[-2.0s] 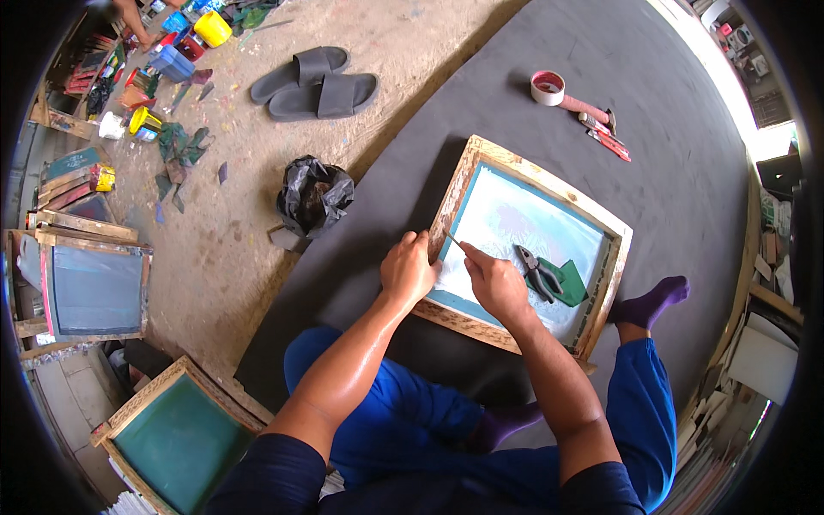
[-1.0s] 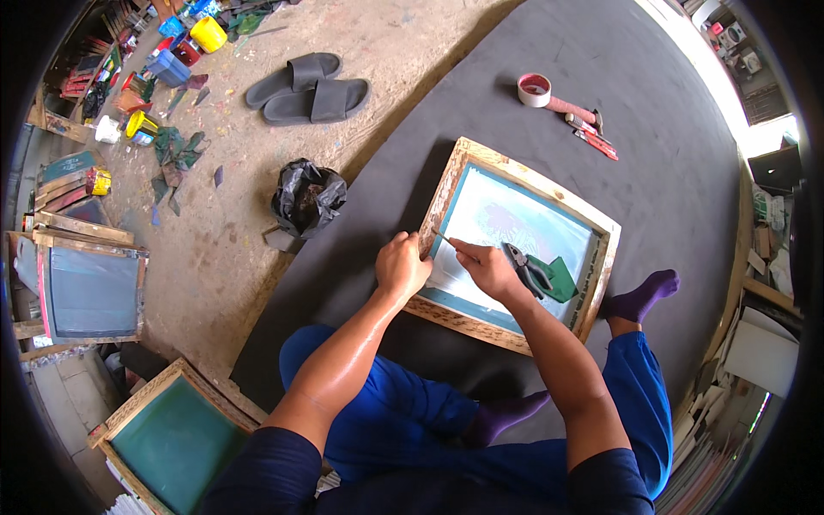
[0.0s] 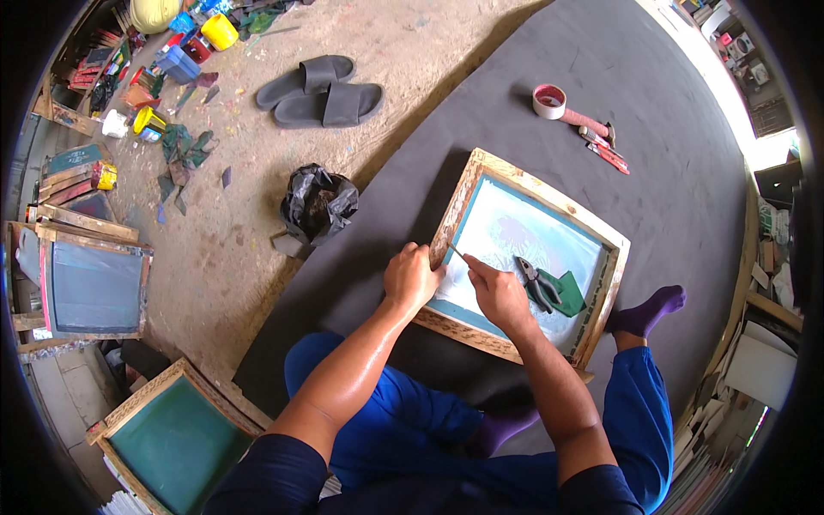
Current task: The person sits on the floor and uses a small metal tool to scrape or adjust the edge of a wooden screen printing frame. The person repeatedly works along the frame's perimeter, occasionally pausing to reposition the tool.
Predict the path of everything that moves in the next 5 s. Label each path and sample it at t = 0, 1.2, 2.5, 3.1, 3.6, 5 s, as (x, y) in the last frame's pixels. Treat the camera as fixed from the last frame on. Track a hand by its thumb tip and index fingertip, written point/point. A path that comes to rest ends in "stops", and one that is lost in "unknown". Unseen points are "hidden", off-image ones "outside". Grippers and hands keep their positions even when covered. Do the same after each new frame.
right hand: (473, 274)/(467, 257) (472, 276)/(467, 257) (468, 257)/(461, 241) (471, 261)/(466, 245) (465, 260)/(459, 244) (476, 263)/(470, 246)

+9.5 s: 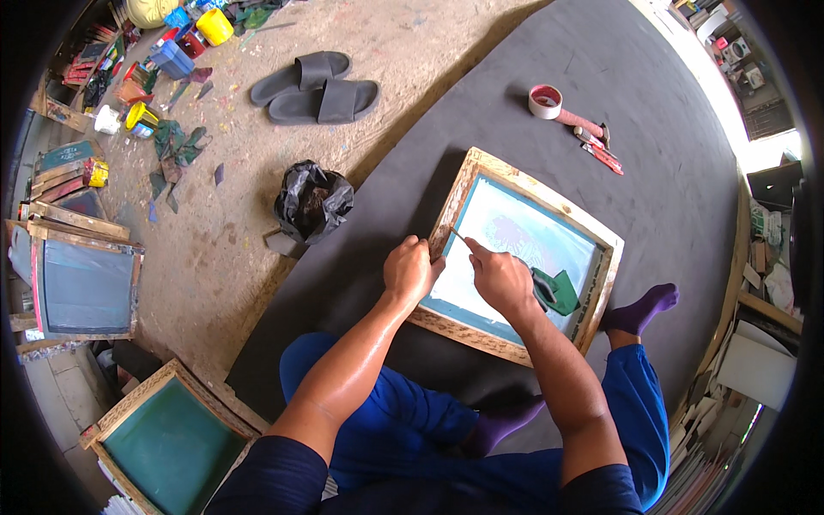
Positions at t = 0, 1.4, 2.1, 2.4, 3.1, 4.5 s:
right hand: (477, 260)/(470, 242) (472, 251)/(465, 233) (468, 247)/(462, 232) (469, 249)/(462, 235) (475, 249)/(469, 229) (473, 243)/(463, 236)

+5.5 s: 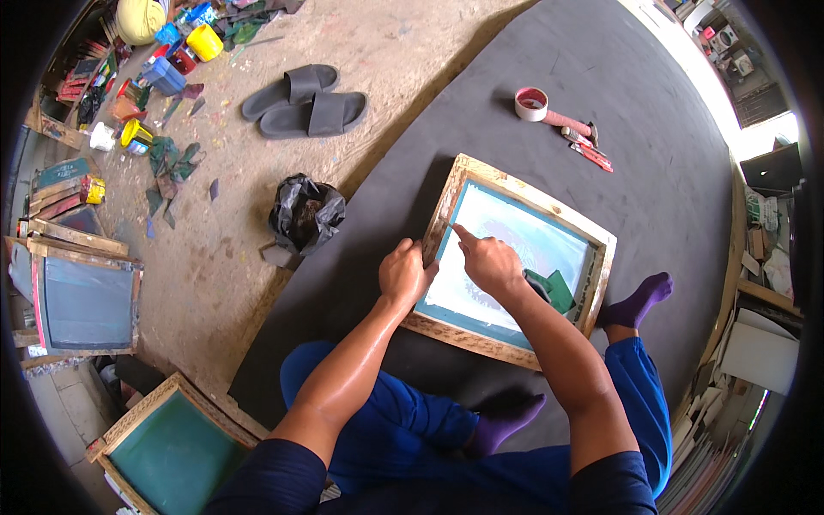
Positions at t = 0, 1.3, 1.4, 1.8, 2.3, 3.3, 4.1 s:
small red-handled screwdriver: (452, 225) (452, 214) (451, 215) (454, 217) (457, 209) stops
right hand: (463, 246)/(457, 229) (465, 237)/(460, 223) (463, 234)/(458, 217) (465, 228)/(460, 212) (469, 226)/(463, 212) (469, 222)/(468, 199) (470, 232)/(464, 214)

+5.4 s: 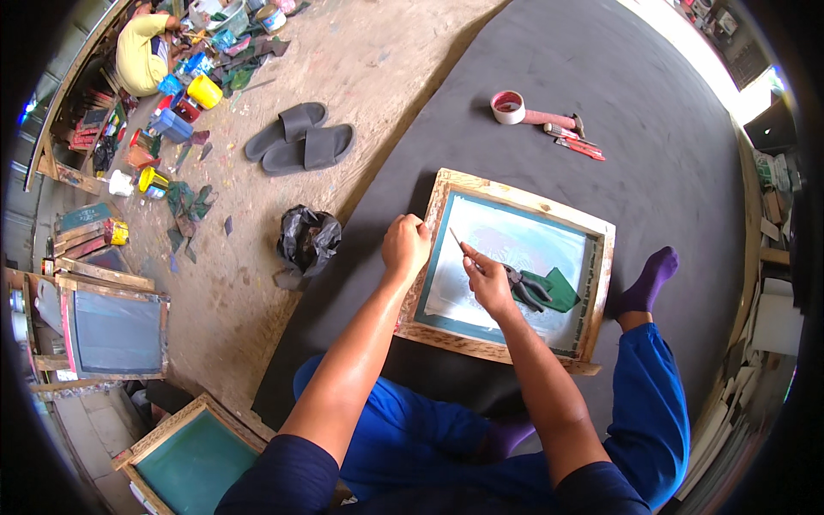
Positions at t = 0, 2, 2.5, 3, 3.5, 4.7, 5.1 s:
small red-handled screwdriver: (460, 243) (467, 285) (465, 289) (462, 287) (459, 288) (462, 284) (464, 281)
left hand: (423, 226)/(420, 228) (426, 200)/(419, 204) (430, 208)/(422, 212) (432, 206)/(422, 204) (431, 209)/(430, 202) (426, 231)/(424, 231) (439, 262)/(436, 263)
right hand: (464, 261)/(464, 248) (468, 304)/(477, 285) (466, 307)/(474, 289) (463, 304)/(471, 286) stops

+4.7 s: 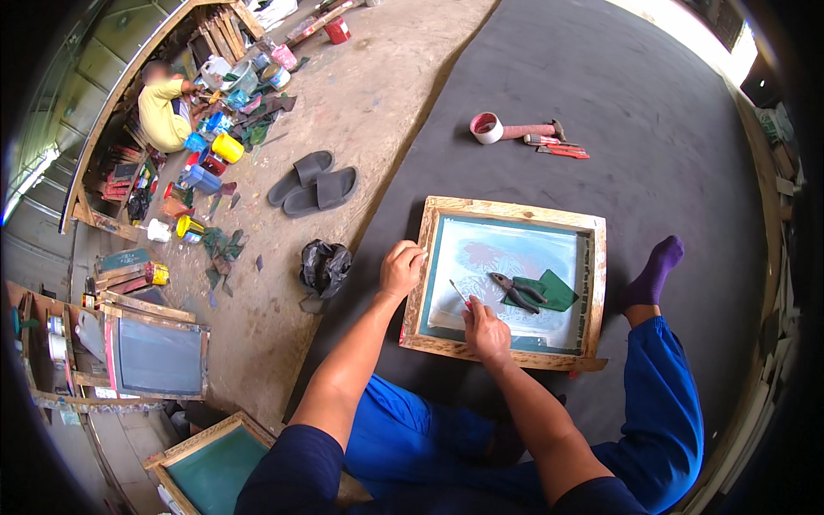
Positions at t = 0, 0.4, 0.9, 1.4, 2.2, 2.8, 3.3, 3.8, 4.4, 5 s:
small red-handled screwdriver: (462, 297) (464, 295) (465, 293) (465, 293) (459, 299) (464, 299) (463, 295) (418, 279) (420, 276) (393, 281)
thin brown strip of tape: hidden hidden hidden hidden hidden hidden (412, 319) (414, 314) (417, 328) (343, 294)
left hand: (423, 253)/(421, 252) (436, 279)/(433, 280) (407, 266)/(408, 274) (415, 271)/(409, 267) (408, 289)/(406, 290) (407, 316)/(403, 327) (414, 320)/(408, 332) (416, 324)/(416, 329) (417, 363)/(415, 367) (339, 309)/(337, 308)
right hand: (465, 313)/(473, 298) (467, 311)/(475, 296) (469, 309)/(476, 295) (469, 309)/(476, 295) (467, 314)/(474, 301) (468, 314)/(474, 299) (460, 310)/(472, 304) (410, 300)/(430, 297) (413, 298)/(433, 294) (382, 296)/(395, 291)

